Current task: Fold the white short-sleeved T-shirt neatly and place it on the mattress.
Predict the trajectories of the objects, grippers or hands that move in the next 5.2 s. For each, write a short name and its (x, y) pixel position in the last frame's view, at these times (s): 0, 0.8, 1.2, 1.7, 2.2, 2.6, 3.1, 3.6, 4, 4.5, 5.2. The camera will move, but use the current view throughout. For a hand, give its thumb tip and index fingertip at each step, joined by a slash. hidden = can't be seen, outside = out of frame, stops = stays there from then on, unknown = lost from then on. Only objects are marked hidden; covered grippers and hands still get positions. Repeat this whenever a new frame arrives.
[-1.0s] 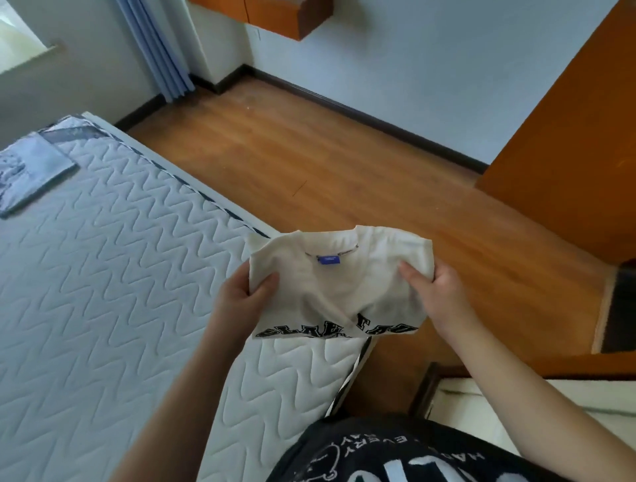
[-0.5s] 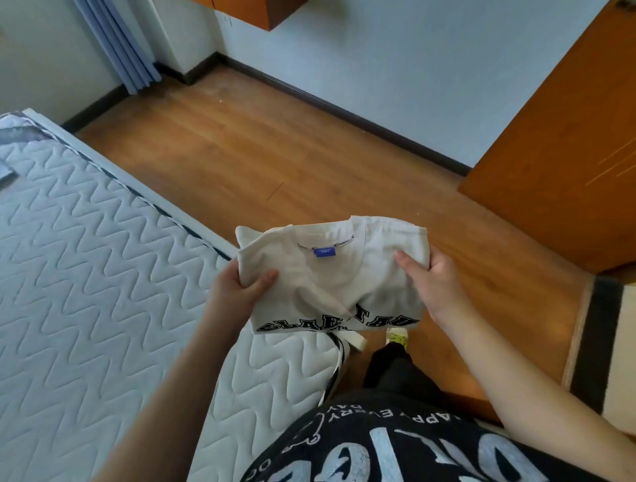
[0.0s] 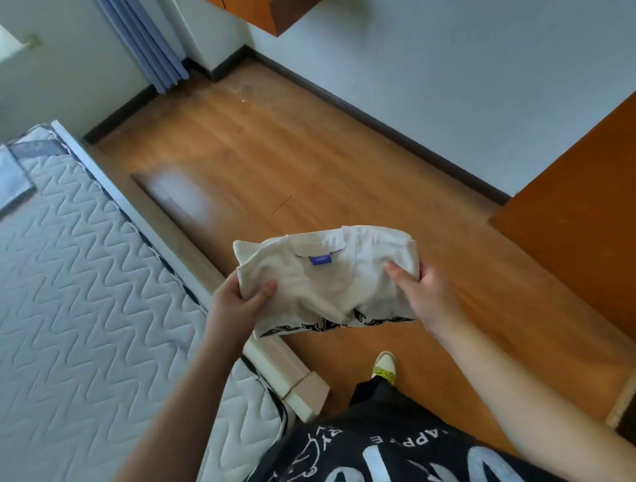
white printed T-shirt: (328, 282) (271, 194) (193, 131) (169, 50) (93, 40) (35, 18) outside outside outside outside outside
left hand: (273, 280)/(268, 271) (210, 196)/(212, 198) (145, 145)/(143, 143) (130, 66)/(125, 66) (54, 58)/(55, 69) outside outside outside outside outside outside
right hand: (386, 261)/(382, 264) (307, 148)/(319, 168) (230, 92)/(232, 95) (195, 22)/(191, 14) (109, 7)/(103, 3) outside outside outside outside outside outside

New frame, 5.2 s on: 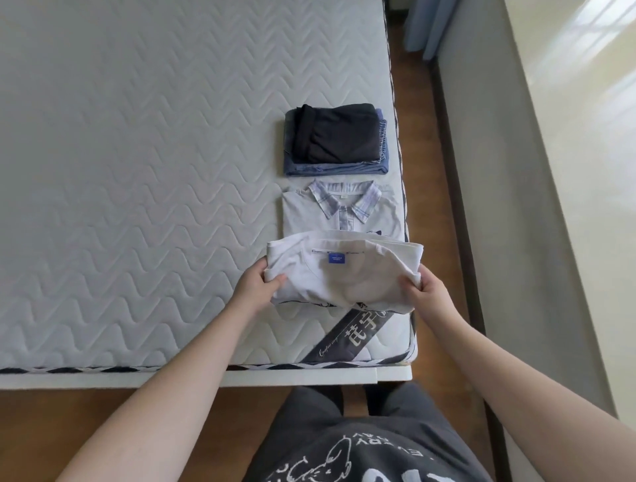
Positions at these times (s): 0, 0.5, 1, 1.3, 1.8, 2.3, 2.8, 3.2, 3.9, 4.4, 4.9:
white printed T-shirt: (344, 278) (348, 247) (344, 234) stops
left hand: (286, 275)/(283, 262) (285, 225)/(290, 221) (285, 196)/(289, 193) (293, 199)/(282, 199) (294, 260)/(291, 259) (283, 273)/(276, 277) (329, 262)/(322, 248) (325, 267)/(312, 248) (312, 205)/(302, 188) (311, 207)/(300, 190) (328, 208)/(319, 190)
right hand: (404, 278)/(396, 274) (410, 232)/(399, 226) (398, 193)/(396, 196) (392, 188)/(398, 190) (387, 250)/(402, 262) (395, 274)/(404, 281) (351, 263)/(353, 244) (358, 263)/(369, 244) (357, 205)/(364, 186) (369, 201)/(384, 184) (354, 206)/(361, 190)

